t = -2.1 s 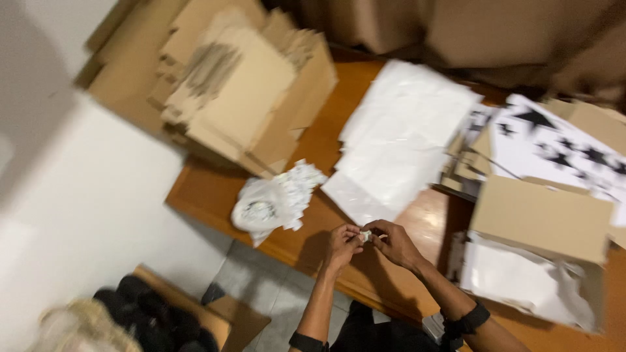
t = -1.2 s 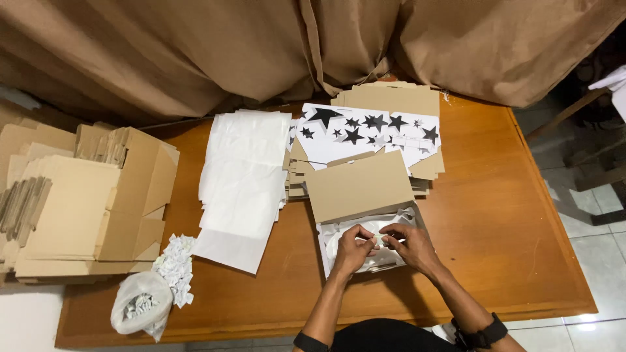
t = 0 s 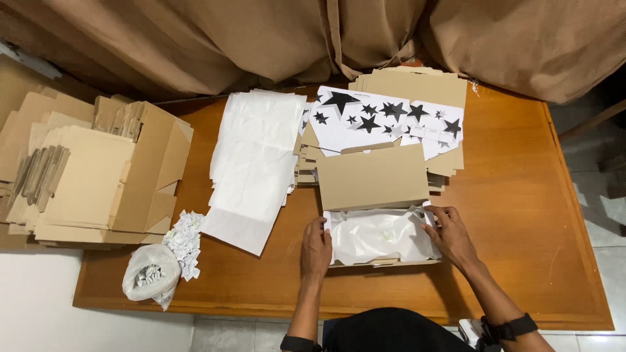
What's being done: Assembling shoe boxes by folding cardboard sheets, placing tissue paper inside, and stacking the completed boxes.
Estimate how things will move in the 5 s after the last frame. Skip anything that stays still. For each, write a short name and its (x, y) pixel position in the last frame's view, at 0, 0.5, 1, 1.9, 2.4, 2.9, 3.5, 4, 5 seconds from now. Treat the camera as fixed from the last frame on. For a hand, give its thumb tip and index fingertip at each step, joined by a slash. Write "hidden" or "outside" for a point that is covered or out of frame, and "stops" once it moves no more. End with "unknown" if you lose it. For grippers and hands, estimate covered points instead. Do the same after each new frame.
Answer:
star-patterned shoe box: (378, 213) (378, 215) (377, 217) (377, 215) (382, 234) stops
left hand: (326, 230)/(324, 220) (349, 272)/(346, 259) (345, 266)/(345, 264) (322, 207)/(312, 193) (305, 210)/(326, 210) (370, 267)/(358, 242) (369, 265)/(369, 253) (366, 265)/(372, 260) (376, 267)/(375, 258)
right hand: (423, 226)/(427, 209) (411, 274)/(405, 256) (411, 261)/(414, 258) (425, 203)/(437, 180) (445, 198)/(431, 204) (419, 244)/(426, 228) (401, 264)/(396, 250) (416, 266)/(393, 259) (399, 273)/(382, 259)

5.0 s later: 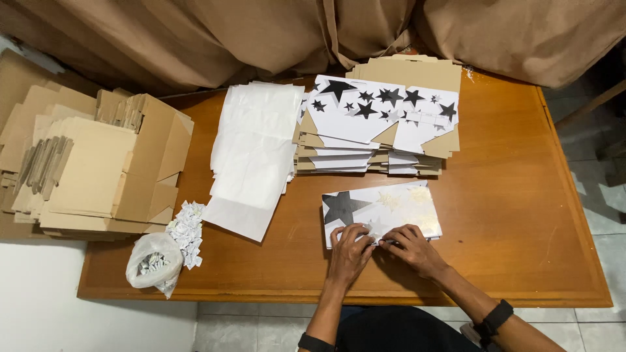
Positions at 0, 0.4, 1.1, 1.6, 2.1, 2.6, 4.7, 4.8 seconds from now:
star-patterned shoe box: (379, 214) (380, 214) (380, 214) (381, 214) (381, 215) (376, 216) outside outside
left hand: (373, 249)/(372, 240) (375, 249)/(373, 242) (375, 249)/(372, 244) (376, 250)/(375, 246) (376, 251)/(375, 247) (400, 273)/(393, 259) outside outside
right hand: (396, 255)/(379, 241) (397, 253)/(380, 241) (387, 248)/(386, 236) (386, 249)/(380, 232) (387, 248)/(386, 229) (430, 197)/(430, 180) (183, 305)/(165, 288) (153, 306)/(128, 294)

